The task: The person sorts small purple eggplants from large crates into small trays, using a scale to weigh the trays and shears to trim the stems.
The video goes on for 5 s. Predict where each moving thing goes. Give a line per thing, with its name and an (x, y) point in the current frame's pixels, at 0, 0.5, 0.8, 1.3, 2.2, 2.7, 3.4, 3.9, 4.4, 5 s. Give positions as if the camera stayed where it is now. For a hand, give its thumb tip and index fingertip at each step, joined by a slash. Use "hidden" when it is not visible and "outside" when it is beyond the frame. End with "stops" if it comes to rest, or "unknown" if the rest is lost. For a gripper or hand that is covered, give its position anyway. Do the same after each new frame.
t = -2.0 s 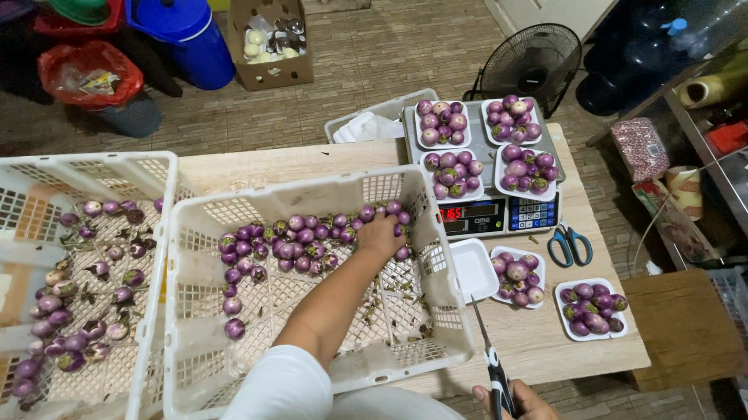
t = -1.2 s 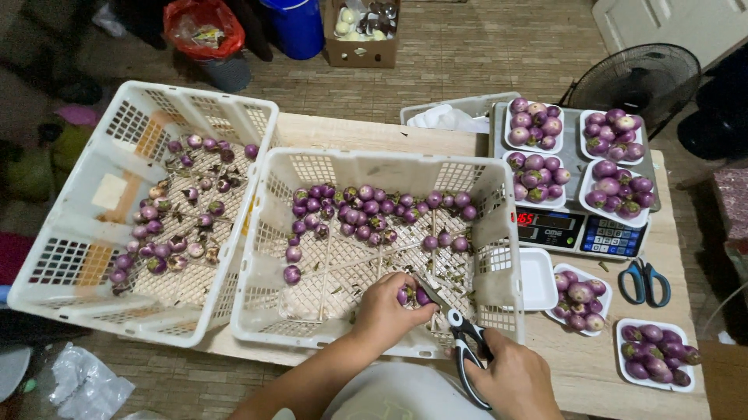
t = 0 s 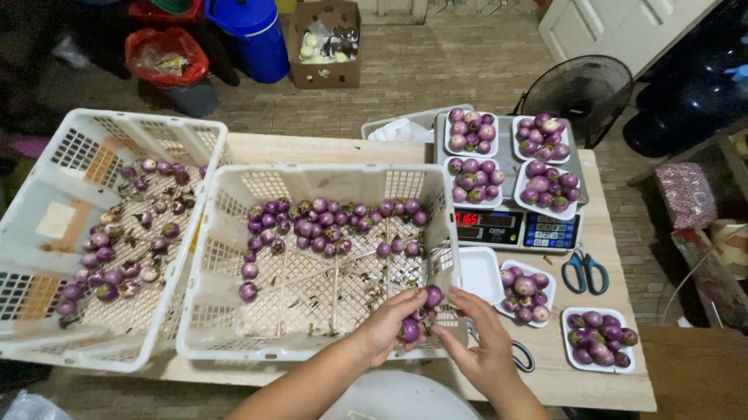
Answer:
white foam tray full of eggplants: (547, 189) (547, 189) (547, 189) (547, 189) (547, 189) (547, 189) (547, 189) (549, 185) (571, 307) (569, 391)
small purple eggplant with green cap: (409, 330) (429, 318) (428, 308) (441, 318) (447, 300) (451, 312) (413, 295) (411, 296) (416, 291) (435, 306)
small purple eggplant: (432, 296) (477, 251) (561, 184) hidden hidden hidden hidden hidden hidden hidden
small purple eggplant: (418, 314) (438, 300) (437, 292) (478, 265) hidden hidden hidden hidden hidden hidden
left hand: (426, 294)/(438, 299) (439, 280)/(452, 278) (436, 282)/(442, 275) (453, 281)/(461, 284) (456, 309)/(449, 282) (458, 316)/(445, 286) (421, 304)/(421, 280) (418, 304)/(418, 282) (423, 301)/(424, 280) (441, 315)/(445, 295)
right hand: (440, 329)/(451, 300) (477, 261)/(487, 233) (554, 182)/(567, 162) (478, 271)/(477, 250) (483, 298)/(483, 272) (455, 322)/(449, 298) (583, 244)/(590, 240) (561, 211)/(567, 203) (595, 344)/(594, 325) outside/(590, 411)

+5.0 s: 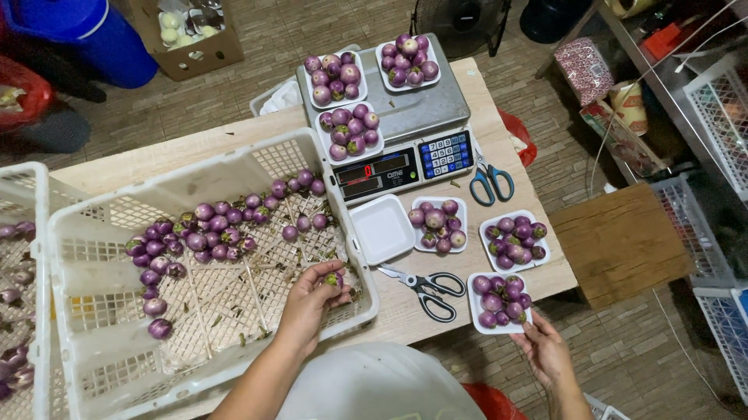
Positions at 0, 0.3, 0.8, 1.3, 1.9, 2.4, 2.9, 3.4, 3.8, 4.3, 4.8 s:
white foam tray full of eggplants: (500, 302) (501, 284) (504, 290) (496, 281) stops
white foam tray: (381, 229) (381, 229) (381, 229) (381, 229) (382, 228) (282, 269) (189, 301) (199, 302) (191, 289) (185, 291) (172, 291)
small purple eggplant with green cap: (333, 280) (325, 283) (326, 286) (323, 284) (295, 292) (242, 304) (168, 310) (179, 307) (166, 296) (157, 299) (141, 303)
small purple eggplant: (319, 220) (319, 220) (319, 220) (319, 220) (319, 220) (298, 225) (271, 230) (235, 237) (239, 244) (105, 344) (105, 344)
small purple eggplant: (290, 233) (290, 233) (290, 233) (290, 233) (290, 233) (290, 233) (290, 233) (290, 233) (282, 234) (302, 286) (302, 286)
left hand: (341, 288)/(341, 266) (331, 291)/(332, 269) (331, 292)/(332, 270) (329, 291)/(330, 268) (311, 297)/(305, 276) (274, 308)/(259, 286) (200, 319)/(197, 292) (204, 315)/(214, 291) (201, 301)/(205, 283) (196, 304)/(191, 253) (184, 308)/(183, 253)
right hand: (526, 327)/(526, 310) (528, 306)/(529, 290) (533, 291)/(529, 273) (535, 261)/(537, 258) (407, 235)/(412, 227) (341, 270)/(345, 253) (308, 233)/(300, 220) (284, 239)/(277, 213) (278, 246)/(288, 229) (231, 246)/(234, 232) (293, 183)/(296, 173)

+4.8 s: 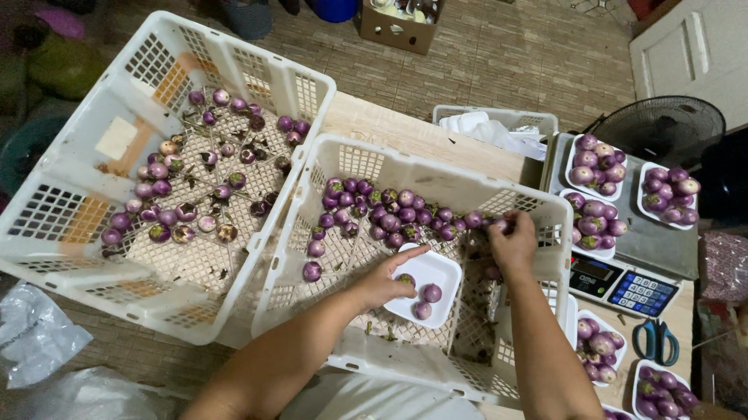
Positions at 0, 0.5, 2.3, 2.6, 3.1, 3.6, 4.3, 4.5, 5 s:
black and white shears: hidden hidden outside (524, 386) (510, 389) (510, 388) (553, 386) (573, 394) (579, 412)
white foam tray: (424, 286) (410, 310) (407, 296) stops
small purple eggplant with green cap: (404, 282) hidden (344, 326) stops
small purple eggplant: (501, 225) (484, 261) (469, 306) (488, 332) (478, 344) (485, 338) (430, 304) hidden hidden
left hand: (408, 299)/(424, 246) (396, 326)/(423, 290) (468, 319)/(468, 293) (487, 350)/(491, 317) (481, 357)/(478, 327) (484, 349)/(483, 322) (426, 316)/(432, 294) (403, 295)/(409, 284) (510, 287)/(508, 264)
right hand: (498, 226)/(506, 220) (500, 272)/(485, 249) outside (507, 419)/(543, 409) (513, 419)/outside (503, 416)/outside (539, 396)/outside (556, 398)/outside outside

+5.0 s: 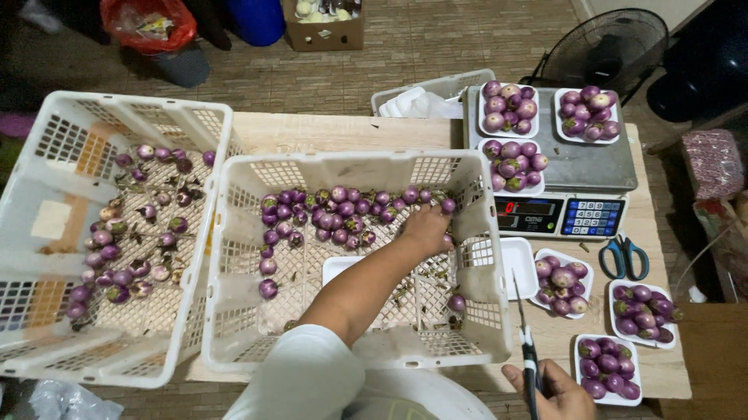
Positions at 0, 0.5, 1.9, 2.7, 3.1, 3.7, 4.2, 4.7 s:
black and white shears: (528, 350) (492, 340) hidden (451, 337) (498, 335) (493, 337) (490, 338) (446, 332)
small purple eggplant: (448, 240) (430, 267) (452, 254) stops
small purple eggplant: (425, 196) (425, 196) (433, 206) (411, 308) (359, 283) hidden hidden hidden
small purple eggplant: (448, 205) (448, 205) (448, 205) (448, 205) (448, 205) (455, 198) (415, 261) (413, 308)
left hand: (450, 249)/(445, 228) (429, 276)/(435, 255) (439, 220)/(440, 201) (412, 315)/(413, 297) (358, 292)/(362, 277) (446, 217)/(456, 205) (422, 268)/(423, 253) (413, 315)/(409, 294)
right hand: (505, 367)/(535, 400) (472, 364)/(512, 379) unknown

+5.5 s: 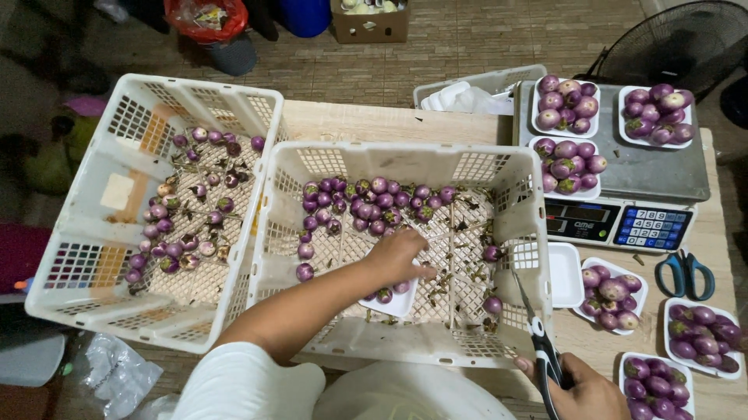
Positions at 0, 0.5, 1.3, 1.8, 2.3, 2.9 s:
black and white shears: (539, 336) (549, 354) (493, 333) (487, 347) (528, 354) (575, 362)
small purple eggplant: (448, 194) (461, 201) (450, 296) (435, 310) (395, 278) (388, 283)
left hand: (432, 274)/(428, 250) (462, 211)/(471, 192) (461, 311)/(465, 287) (440, 325)/(442, 302) (395, 287)/(406, 270) (363, 271)/(359, 259)
right hand: (520, 355)/(552, 390) (521, 372)/(539, 381) (475, 363)/(515, 365) (483, 376)/(505, 377) unknown

